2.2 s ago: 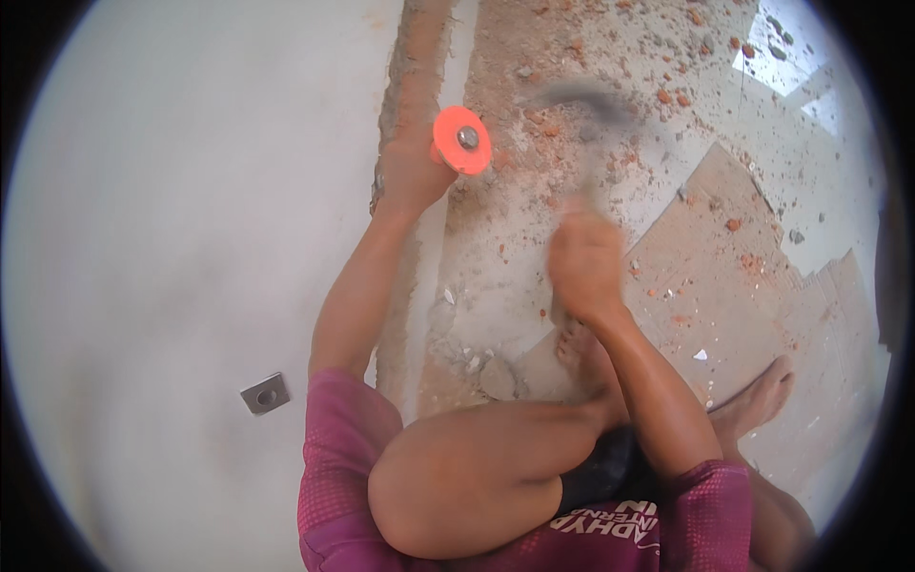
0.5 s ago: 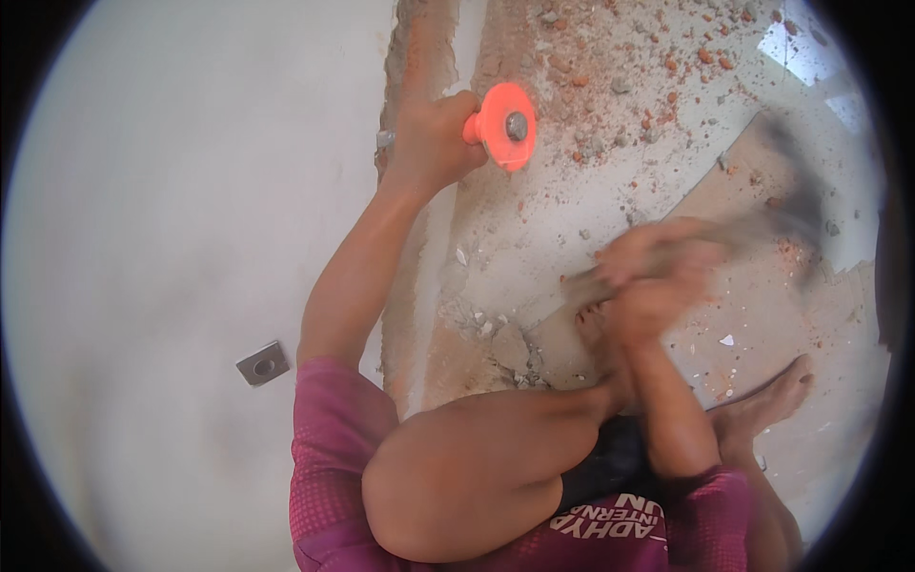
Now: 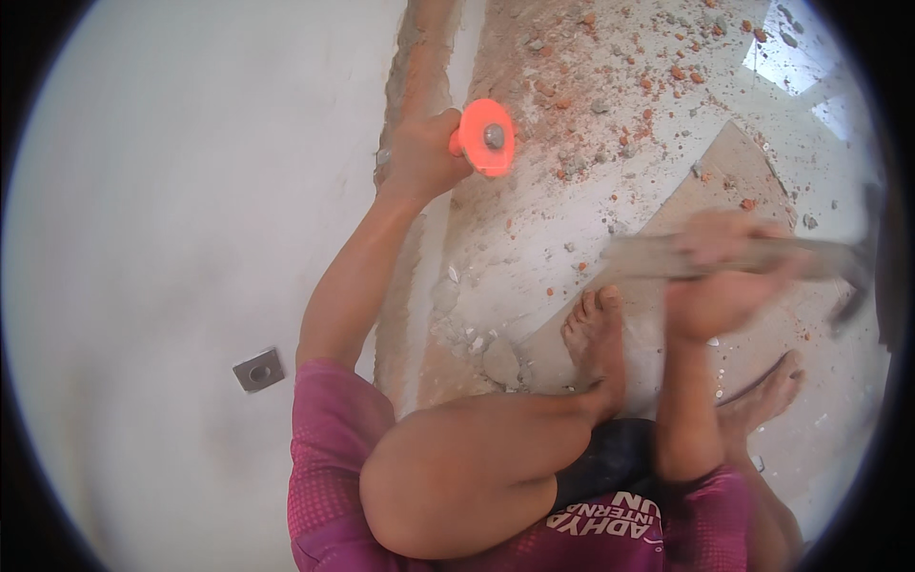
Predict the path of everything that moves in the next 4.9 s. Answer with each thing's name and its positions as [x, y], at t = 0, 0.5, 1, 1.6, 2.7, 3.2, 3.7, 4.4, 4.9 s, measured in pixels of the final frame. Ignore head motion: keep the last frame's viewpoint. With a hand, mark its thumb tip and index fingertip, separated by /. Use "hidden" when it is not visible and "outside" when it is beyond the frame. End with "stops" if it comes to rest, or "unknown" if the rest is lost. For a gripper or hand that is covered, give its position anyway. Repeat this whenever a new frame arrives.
chisel with orange hand guard: [462, 142] [465, 150] [495, 185] [481, 143] [495, 189] [462, 151] [440, 150] [454, 167] [472, 143]
claw hammer with wooden handle: [765, 257] [802, 230] [680, 177] [809, 235] [759, 158] [805, 205] [669, 167] [668, 186] [736, 184]
left hand: [488, 147]/[468, 130] [471, 154]/[463, 144] [496, 185]/[487, 175] [477, 147]/[465, 142] [504, 191]/[486, 185] [478, 154]/[464, 142] [472, 152]/[459, 129] [487, 175]/[462, 161] [486, 147]/[473, 137]
right hand: [751, 226]/[706, 213] [815, 225]/[781, 211] [663, 186]/[649, 219] [830, 223]/[797, 204] [749, 149]/[726, 155] [837, 211]/[792, 170] [664, 201]/[620, 207] [656, 206]/[616, 204] [754, 174]/[715, 168]

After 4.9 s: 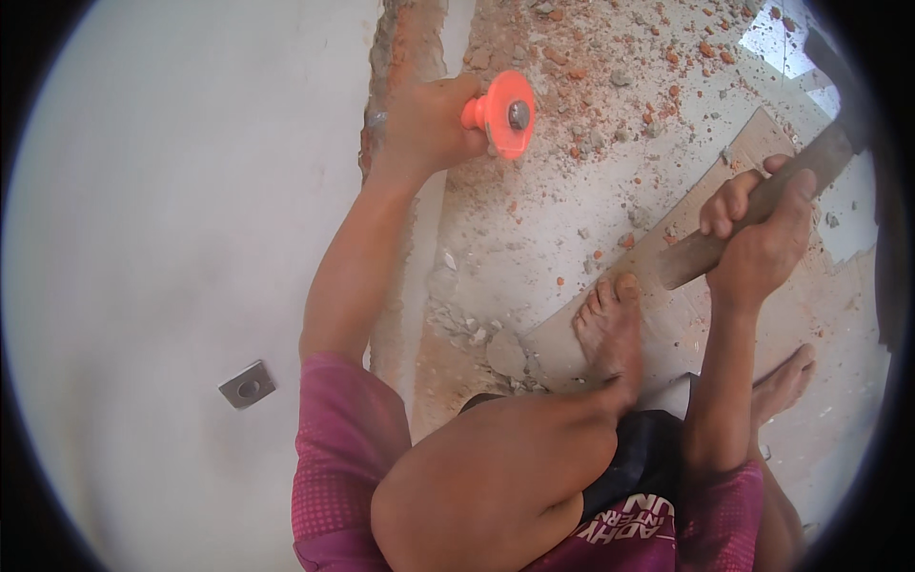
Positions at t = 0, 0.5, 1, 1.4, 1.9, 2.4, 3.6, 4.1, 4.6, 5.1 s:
chisel with orange hand guard: [475, 114] [466, 99] [447, 93] [499, 152] [467, 106] [453, 109] [526, 149] [448, 86] [442, 91] [410, 79]
claw hammer with wooden handle: [786, 183] [672, 196] [546, 164] [764, 145] [839, 226] [630, 145] [799, 133] [836, 172] [761, 264] [525, 132]
left hand: [491, 119]/[476, 108] [489, 104]/[471, 87] [485, 102]/[477, 70] [530, 163]/[500, 138] [491, 115]/[481, 87] [481, 108]/[468, 91] [540, 151]/[517, 144] [468, 87]/[456, 80] [464, 99]/[453, 77] [438, 81]/[429, 59]
right hand: [807, 177]/[763, 161] [726, 236]/[692, 192] [569, 191]/[561, 184] [755, 158]/[732, 159] [865, 237]/[824, 188] [617, 168]/[609, 188] [780, 142]/[759, 139] [859, 201]/[801, 153] [702, 223]/[648, 197] [513, 162]/[538, 167]

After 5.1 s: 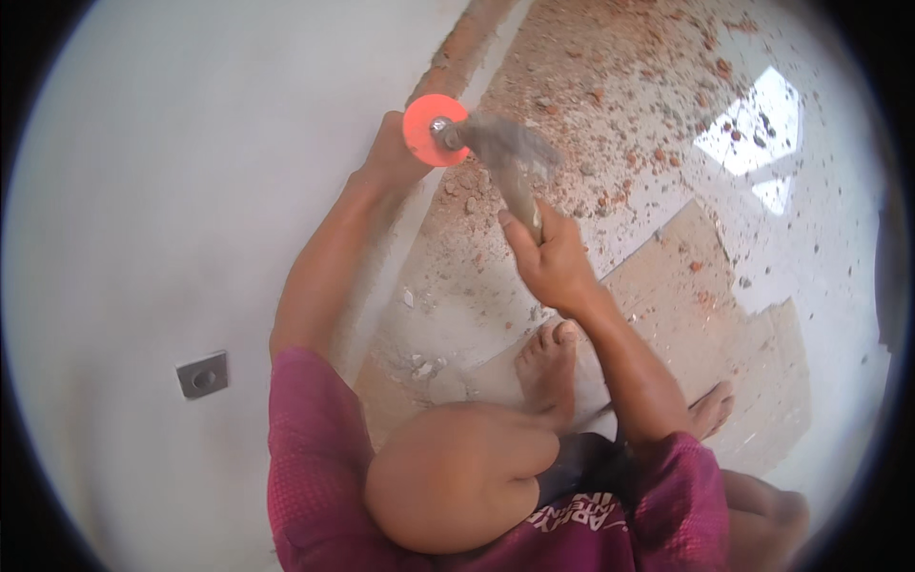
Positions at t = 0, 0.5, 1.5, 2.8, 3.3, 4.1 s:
chisel with orange hand guard: [426, 136] [393, 139] [359, 129] [508, 261] [458, 215] [485, 252]
claw hammer with wooden handle: [519, 197] [546, 166] [654, 121] [689, 177] [622, 214] [639, 214]
left hand: [447, 144]/[445, 125] [415, 126]/[414, 119] [380, 138]/[379, 131] [528, 262]/[506, 255] [474, 209]/[454, 208] [499, 237]/[481, 238]
right hand: [510, 216]/[520, 224] [550, 168]/[543, 180] [619, 95]/[572, 145] [665, 193]/[665, 230] [602, 233]/[617, 252] [625, 228]/[636, 249]

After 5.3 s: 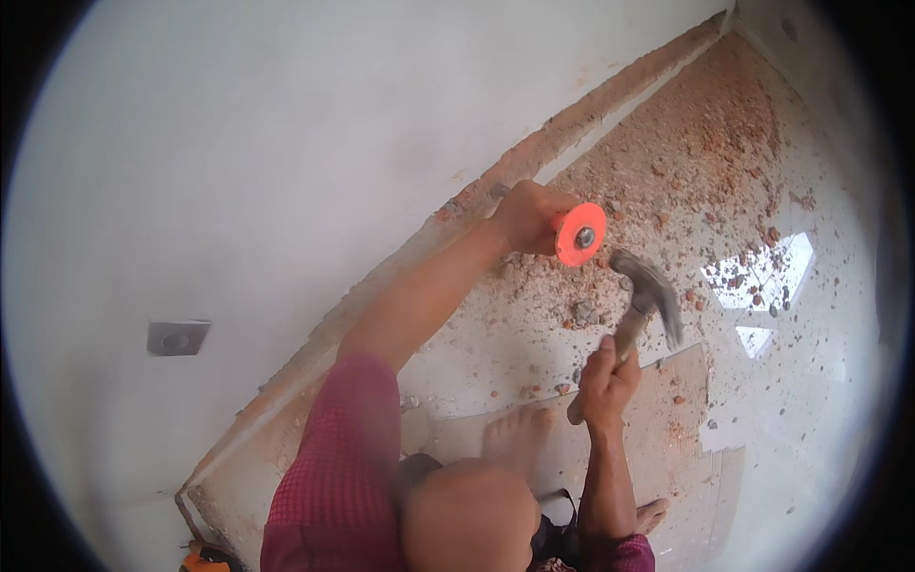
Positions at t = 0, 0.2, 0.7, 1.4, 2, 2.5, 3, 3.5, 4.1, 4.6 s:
chisel with orange hand guard: [558, 222] [573, 213] [573, 206] [585, 208] [587, 190] [603, 234] [517, 262] [525, 239] [498, 280] [489, 405]
claw hammer with wooden handle: [625, 332] [672, 376] [616, 305] [766, 408] [637, 284] [728, 345] [748, 394] [744, 396] [734, 379] [576, 359]
left hand: [578, 227]/[574, 212] [589, 224]/[585, 208] [587, 219]/[580, 207] [594, 213]/[581, 207] [602, 208]/[594, 197] [614, 241]/[604, 230] [537, 267]/[525, 257] [541, 254]/[526, 245] [521, 289]/[498, 282] [495, 417]/[487, 401]
right hand: [615, 333]/[603, 346] [625, 340]/[610, 347] [604, 311]/[593, 335] [785, 421]/[779, 382] [645, 317]/[632, 315] [720, 341]/[707, 339] [750, 387]/[735, 374] [750, 387]/[735, 372] [721, 369]/[710, 362] [577, 377]/[592, 357]

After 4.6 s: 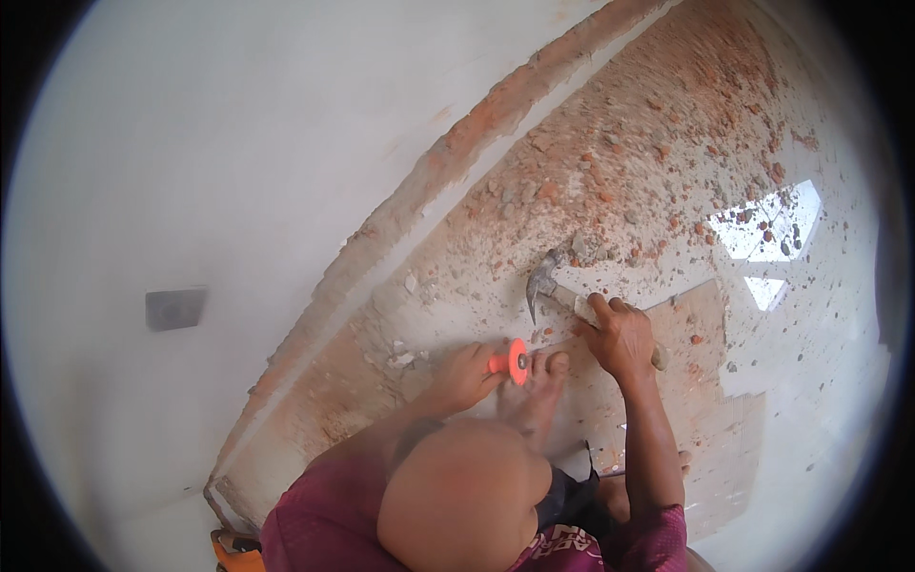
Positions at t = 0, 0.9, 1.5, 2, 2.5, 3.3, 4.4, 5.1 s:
chisel with orange hand guard: [496, 363] [536, 187] [541, 147] [566, 121] [601, 104] [569, 157] [599, 244] [570, 120]
left hand: [503, 375]/[494, 359] [490, 343]/[460, 315] [488, 343]/[458, 312] [487, 345]/[456, 312] [487, 344]/[455, 311] [483, 343]/[454, 309] [582, 228]/[588, 230] [548, 97]/[559, 114]
right hand: [585, 327]/[598, 305] [519, 193]/[517, 182] [540, 134]/[550, 131] [567, 117]/[574, 118] [588, 106]/[595, 113] [552, 161]/[553, 157] [588, 248]/[603, 224] [611, 338]/[624, 319]

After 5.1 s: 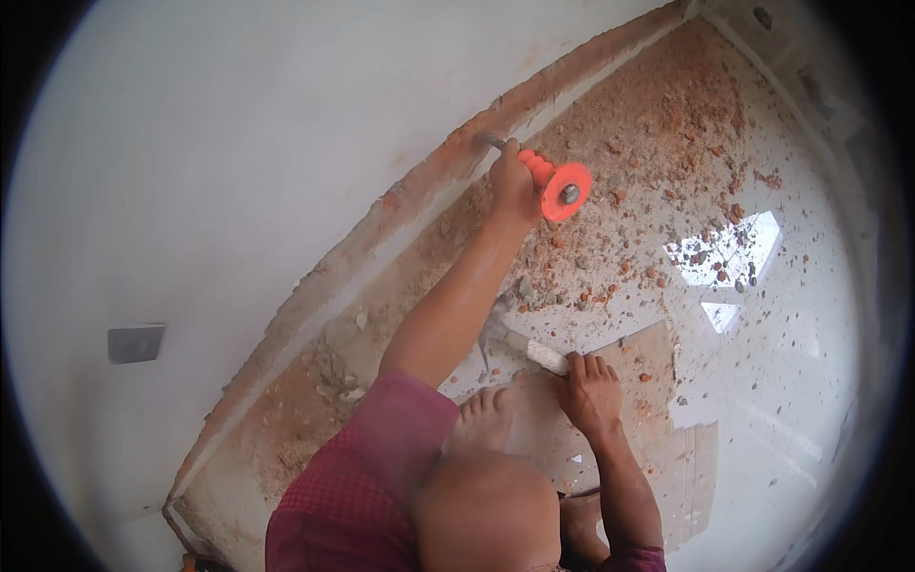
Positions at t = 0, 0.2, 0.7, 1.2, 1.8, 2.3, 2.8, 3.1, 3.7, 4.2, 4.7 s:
chisel with orange hand guard: [535, 167] [539, 166] [553, 173] [550, 169] [550, 167] [564, 157] [551, 167] [550, 150] [542, 134] [555, 165] [544, 139]
claw hammer with wooden handle: [543, 356] [645, 335] [641, 311] [601, 277] [710, 331] [718, 410] [607, 266] [731, 337] [693, 255] [699, 309] [615, 244]
left hand: [516, 142]/[525, 161] [519, 144]/[526, 161] [525, 146]/[534, 161] [524, 143]/[532, 160] [525, 142]/[534, 158] [532, 132]/[543, 148] [527, 134]/[538, 147] [526, 128]/[532, 140] [529, 117]/[532, 117] [524, 136]/[533, 150] [508, 120]/[522, 131]
right hand: [563, 378]/[577, 360] [624, 373]/[632, 362] [628, 343]/[589, 337] [617, 320]/[589, 321] [701, 353]/[657, 336] [697, 406]/[658, 352] [608, 295]/[582, 317] [701, 350]/[699, 327] [664, 277]/[644, 276] [670, 323]/[653, 329] [615, 269]/[605, 280]

